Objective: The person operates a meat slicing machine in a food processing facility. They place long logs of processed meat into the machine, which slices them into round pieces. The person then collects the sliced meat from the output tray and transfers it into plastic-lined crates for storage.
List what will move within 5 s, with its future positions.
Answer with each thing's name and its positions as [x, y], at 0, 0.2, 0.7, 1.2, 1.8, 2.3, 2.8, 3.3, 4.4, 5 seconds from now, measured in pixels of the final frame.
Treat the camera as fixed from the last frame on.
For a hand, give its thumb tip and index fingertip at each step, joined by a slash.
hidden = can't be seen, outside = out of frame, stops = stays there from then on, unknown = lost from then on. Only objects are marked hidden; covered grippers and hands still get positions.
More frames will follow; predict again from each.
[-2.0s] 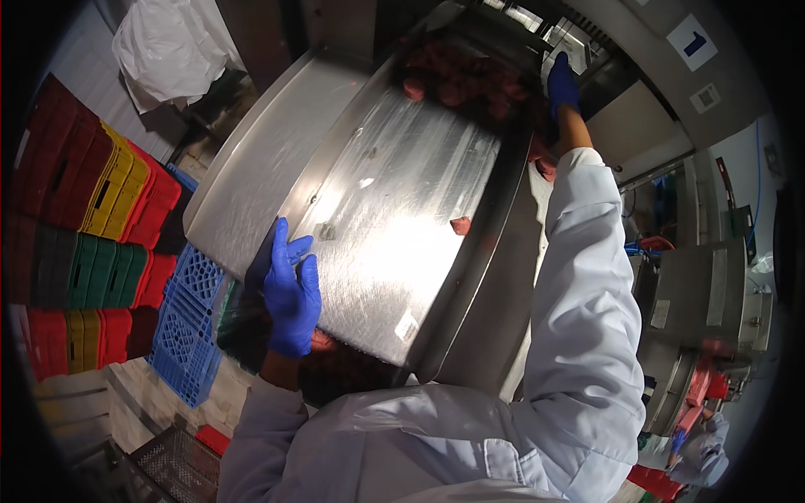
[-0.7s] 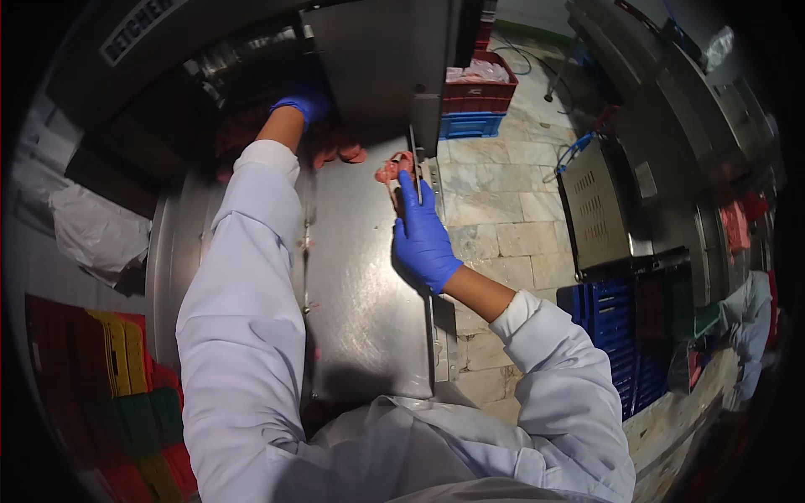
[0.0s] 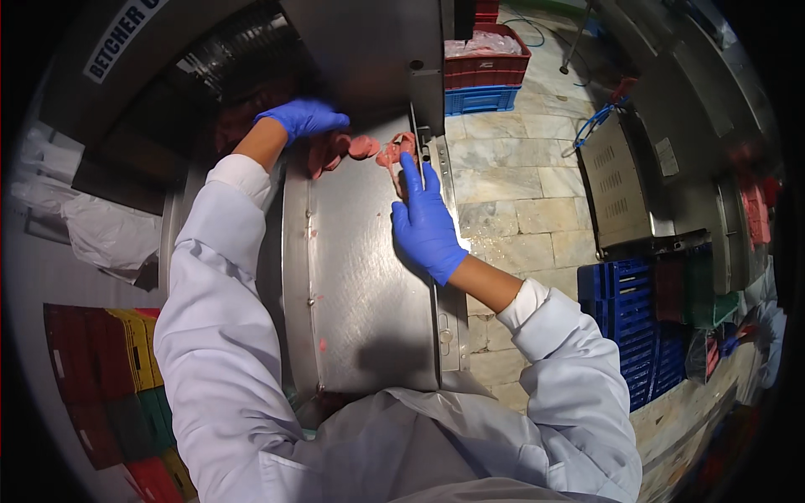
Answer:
small handful of meat slices: [340, 148] [347, 164] [338, 182] [341, 284] [330, 391] hidden hidden hidden hidden hidden
large pile of meat slices: [245, 116] [245, 116] [245, 116] [245, 116] [245, 116] [245, 116] [245, 116] [258, 125] [277, 155] [283, 174]
green plastic-lined crate: [283, 402] [283, 402] [283, 402] [283, 402] [283, 402] [325, 379] [329, 394] stops
left hand: [348, 129]/[333, 141] [385, 138]/[352, 142] [377, 167]/[365, 147] [385, 262]/[368, 240] [373, 381]/[367, 371] [377, 418]/[378, 412] [265, 420]/[241, 409] [240, 137]/[217, 120] [288, 107]/[286, 96] [299, 94]/[295, 91]
right hand: [397, 205]/[410, 154] [405, 166]/[412, 123] [397, 169]/[396, 152] [345, 158]/[365, 147] [319, 337]/[312, 310] [395, 395]/[381, 382] [374, 391]/[334, 389] [392, 264]/[383, 222] [392, 266]/[382, 228] [392, 266]/[382, 230]

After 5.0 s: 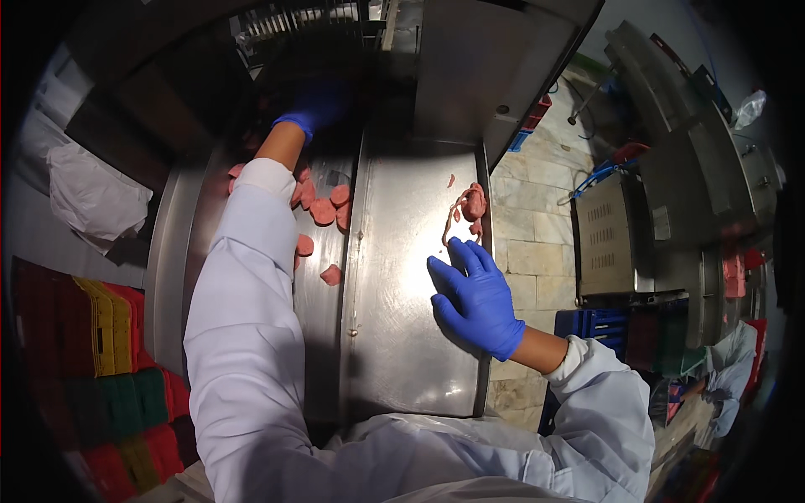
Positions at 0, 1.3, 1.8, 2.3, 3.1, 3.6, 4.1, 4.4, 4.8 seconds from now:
large pile of meat slices: [314, 176] [263, 190] [271, 321] [286, 425] [338, 426] [338, 426] hidden hidden hidden
left hand: [358, 94]/[349, 89] [287, 123]/[279, 114] [278, 293]/[272, 263] [276, 405]/[273, 377] [322, 419]/[319, 409] [481, 440]/[468, 437] [565, 316]/[555, 305] [580, 220]/[571, 213] [568, 148]/[561, 144]
right hand: [443, 298]/[438, 261] [441, 300]/[435, 265] [442, 290]/[433, 258] [443, 260]/[444, 222] [497, 248]/[502, 213] [570, 375]/[570, 367] [589, 296]/[584, 286] [600, 228]/[595, 221] [597, 186]/[594, 184]

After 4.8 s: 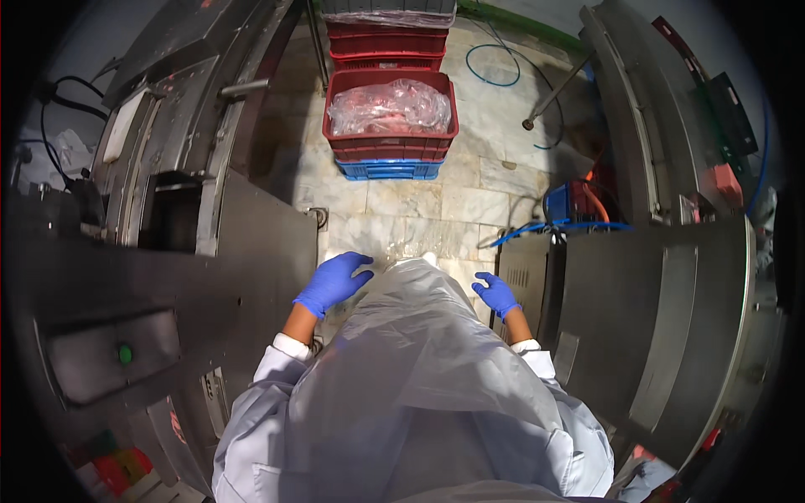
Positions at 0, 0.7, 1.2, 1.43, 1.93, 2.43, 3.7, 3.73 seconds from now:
dark red crate of bagged meat: [390, 116] [390, 116] [389, 118] [392, 116] [435, 114] [493, 111] [447, 28] [447, 28]
left hand: [371, 275]/[369, 264] [343, 137]/[333, 133] [326, 130]/[316, 130] [326, 129]/[322, 129] [378, 127]/[371, 126] [447, 90]/[437, 85] outside outside
right hand: [472, 285]/[478, 274] [459, 146]/[469, 130] [451, 144]/[459, 147] [456, 140]/[459, 145] [499, 145]/[502, 150] [531, 180]/[534, 186] outside outside

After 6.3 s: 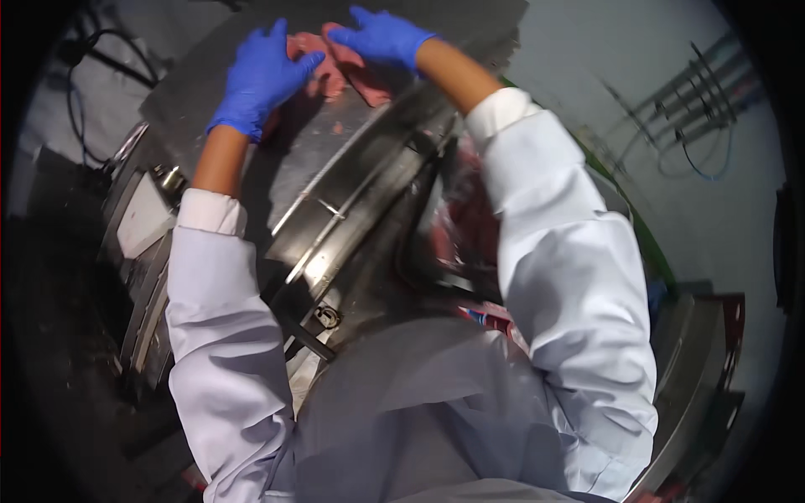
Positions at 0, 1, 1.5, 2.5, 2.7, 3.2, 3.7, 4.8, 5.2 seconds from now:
thick curved meat log: [292, 69] [264, 85] [264, 85] [264, 85] [269, 86] [215, 81] [106, 261] hidden hidden
pair of thin meat logs: [356, 69] [347, 59] [347, 59] [347, 59] [347, 59] [347, 59] [347, 59] [321, 57] [292, 53]
bunch of long meat logs: hidden [522, 224] [280, 116] hidden hidden hidden hidden hidden hidden
left hand: [332, 65]/[301, 35] [180, 469]/[140, 475] outside outside outside outside outside outside outside
right hand: [349, 40]/[369, 11] [550, 228]/[534, 187] [344, 134]/[278, 66] [214, 4]/outside [240, 90]/[272, 45] [219, 52]/[218, 70] [99, 238]/[105, 243] [320, 37]/[374, 24] [315, 71]/[325, 33]

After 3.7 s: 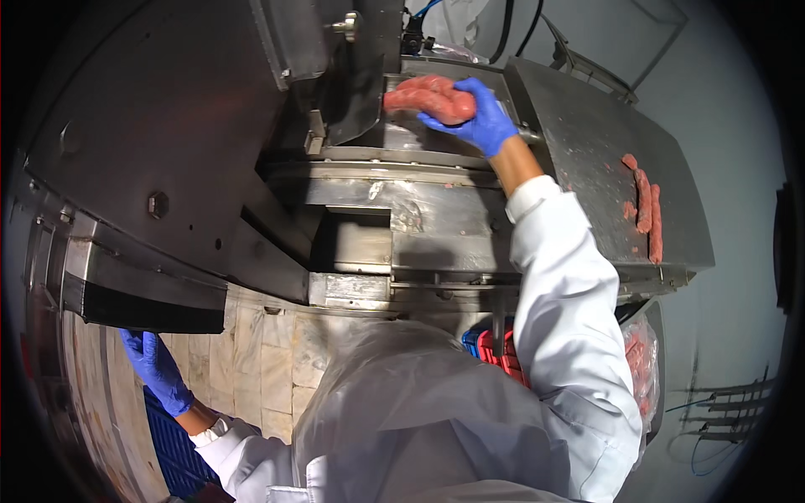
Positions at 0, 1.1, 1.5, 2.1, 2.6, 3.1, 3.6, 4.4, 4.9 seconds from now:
clear plastic liner bag: [642, 365] [642, 365] [642, 365] [642, 365] [642, 365] [642, 365] [642, 365] [664, 351] [646, 344]
pair of thin meat logs: [649, 211] [643, 199] [634, 177] [445, 85] hidden hidden hidden hidden hidden
left hand: [147, 327]/[125, 301] [137, 311]/[121, 292] [134, 322]/[121, 300] [149, 325]/[135, 303] [150, 326]/[137, 308] [139, 311]/[125, 291] [222, 335]/[168, 324] [683, 297]/[690, 295] [675, 278]/[679, 276]
right hand: [461, 85]/[437, 88] [647, 186]/[662, 205] [625, 195]/[642, 179] [471, 104]/[464, 87] [384, 123]/[387, 94] [680, 281]/[685, 255] [659, 416]/[672, 402] [710, 382]/[713, 379] [689, 407]/[688, 412]

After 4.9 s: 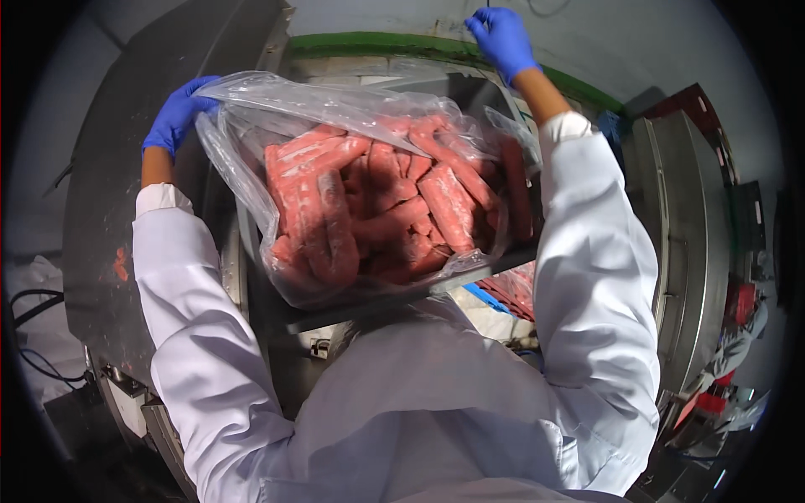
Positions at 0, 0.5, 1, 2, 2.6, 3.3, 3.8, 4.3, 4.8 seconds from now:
clear plastic liner bag: [327, 119] [325, 124] [325, 124] [297, 127] [308, 101] stops
short thick meat log: [448, 207] [448, 207] [418, 195] [115, 306] [115, 306] [115, 306] [115, 306] [108, 305] [113, 282]
thin bent meat log: [453, 157] [453, 157] [477, 129] [118, 220] stops
bunch of curved meat logs: [321, 220] [321, 220] [314, 230] [305, 245] [248, 217] [145, 444] [170, 457] hidden hidden
left hand: [213, 101]/[220, 80] [441, 218]/[458, 204] [384, 204]/[389, 178] [351, 269]/[320, 221] [225, 244]/[214, 213] outside outside outside outside
right hand: [466, 25]/[476, 24] [486, 186]/[497, 131] [502, 145]/[490, 123] [278, 125]/[263, 94] [314, 210]/[300, 229] [130, 428]/[136, 430] [143, 455]/[147, 446] [135, 329]/[105, 299] [131, 298]/[110, 269]

